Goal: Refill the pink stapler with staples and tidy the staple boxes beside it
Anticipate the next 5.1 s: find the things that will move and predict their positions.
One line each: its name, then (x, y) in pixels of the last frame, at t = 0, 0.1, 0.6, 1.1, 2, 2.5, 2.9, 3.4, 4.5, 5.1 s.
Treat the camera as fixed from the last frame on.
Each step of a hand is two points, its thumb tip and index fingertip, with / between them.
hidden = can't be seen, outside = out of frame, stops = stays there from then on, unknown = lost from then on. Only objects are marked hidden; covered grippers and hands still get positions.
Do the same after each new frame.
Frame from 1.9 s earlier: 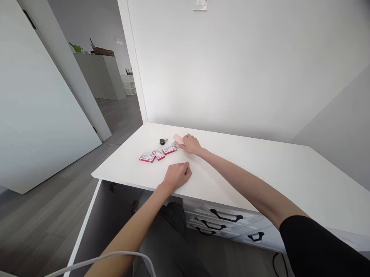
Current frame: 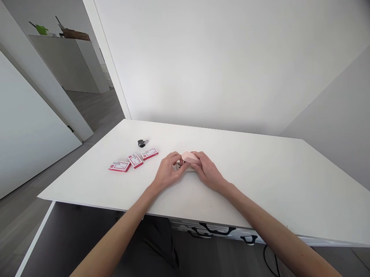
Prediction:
pink stapler: (189, 160) (189, 160) (191, 160) (191, 160) (194, 162) (199, 163) (201, 165) stops
red and white staple box: (150, 154) (150, 154) (150, 154) (150, 154) (150, 154) (150, 154) (150, 154) (150, 154) (159, 164) (170, 177)
left hand: (188, 162)/(184, 167) (188, 163)/(183, 168) (188, 164)/(183, 168) (189, 165)/(183, 169) (193, 170)/(189, 171) (193, 169)/(189, 166) (189, 163)/(186, 162) (177, 153)/(178, 154) (161, 168)/(158, 159) (173, 184)/(168, 167)
right hand: (193, 163)/(189, 155) (193, 163)/(189, 155) (194, 163)/(190, 156) (195, 162)/(190, 156) (195, 159)/(193, 155) (204, 150)/(203, 153) (217, 143)/(217, 148) (219, 146)/(221, 147) (218, 150)/(216, 148) (195, 180)/(192, 183)

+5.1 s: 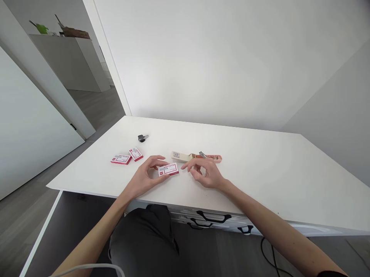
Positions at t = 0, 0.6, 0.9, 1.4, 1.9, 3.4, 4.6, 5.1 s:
red and white staple box: (168, 169) (168, 171) (168, 171) (171, 164) (170, 168) (171, 167) (174, 164) (177, 160)
left hand: (170, 174)/(166, 159) (170, 178)/(166, 161) (171, 177)/(168, 160) (164, 172)/(169, 162) (162, 171)/(171, 163) (166, 170)/(172, 164) (173, 174)/(173, 167) (171, 172)/(171, 166)
right hand: (190, 171)/(188, 173) (182, 177)/(182, 169) (179, 177)/(180, 168) (185, 166)/(186, 163) (186, 166)/(183, 170) (188, 168)/(184, 171) (187, 164)/(188, 164) (189, 158)/(193, 157)

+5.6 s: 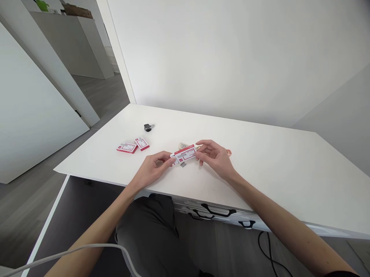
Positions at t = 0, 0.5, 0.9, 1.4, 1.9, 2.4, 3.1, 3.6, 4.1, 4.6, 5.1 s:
red and white staple box: (184, 154) (185, 156) (184, 158) (178, 153) (162, 147) (162, 139) stops
small strip of metal staples: (183, 164) (183, 164) (183, 164) (183, 164) (183, 164) (183, 164) (187, 165) (199, 151) (214, 138) (215, 137) (210, 141)
left hand: (176, 158)/(175, 164) (178, 160)/(176, 165) (178, 164)/(175, 167) (171, 153)/(169, 158) (159, 148)/(151, 147) (173, 160)/(169, 149) (181, 165)/(183, 146) (179, 166)/(185, 150) (179, 166)/(184, 151) (176, 163)/(179, 150) (175, 163)/(178, 150)
right hand: (196, 154)/(196, 146) (196, 154)/(193, 148) (194, 157)/(191, 150) (191, 163)/(188, 149) (191, 163)/(190, 160) (190, 165)/(189, 163) (186, 167)/(184, 167) (197, 152)/(195, 150) (217, 139)/(213, 130) (215, 139)/(210, 134) (211, 142)/(205, 138)

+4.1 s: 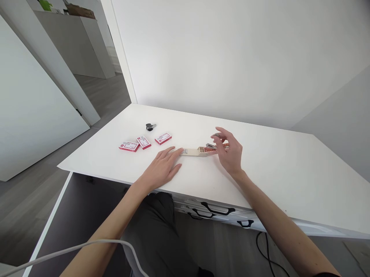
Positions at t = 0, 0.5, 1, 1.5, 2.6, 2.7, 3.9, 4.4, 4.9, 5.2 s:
small strip of metal staples: (214, 137) (215, 136) (210, 140) (206, 144) stops
right hand: (217, 138)/(214, 129) (215, 139)/(210, 134) (211, 141)/(206, 137) (205, 144)/(205, 144) (207, 146)/(205, 146) (207, 146)/(205, 146) (210, 144)/(207, 147) (207, 147)/(207, 149) (206, 148)/(207, 149) (209, 144)/(208, 148)

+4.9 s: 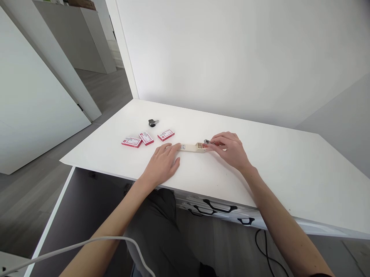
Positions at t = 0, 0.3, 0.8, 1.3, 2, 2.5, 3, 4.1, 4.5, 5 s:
right hand: (209, 145)/(211, 146) (213, 141)/(212, 144) (208, 145)/(211, 146) (208, 145)/(210, 145) (207, 143)/(209, 144) (213, 139)/(211, 140) (214, 140)/(208, 142) (210, 144)/(206, 141) (228, 129)/(220, 141) (217, 134)/(219, 129)

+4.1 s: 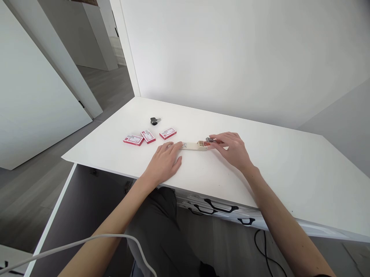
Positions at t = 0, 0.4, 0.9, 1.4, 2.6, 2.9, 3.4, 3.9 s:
pink stapler: (203, 145) (205, 145) (206, 145) (205, 149) (210, 141) (213, 140) (223, 146) (227, 153)
red and white staple box: (148, 136) (148, 136) (148, 136) (148, 136) (146, 135) (149, 138) (179, 153) (211, 162)
red and white staple box: (134, 139) (134, 139) (134, 139) (134, 139) (131, 140) (132, 142) (165, 149) (203, 152)
left hand: (180, 157)/(183, 146) (180, 157)/(183, 145) (180, 159)/(184, 146) (183, 162)/(192, 152) (168, 148)/(160, 135) (166, 154)/(159, 137) (181, 173)/(183, 157) (200, 171)/(200, 142)
right hand: (212, 143)/(209, 140) (231, 129)/(223, 140) (221, 133)/(223, 128) (206, 147)/(205, 142) (208, 144)/(209, 132) (212, 143)/(213, 129) (222, 151)/(224, 135) (225, 159)/(231, 141)

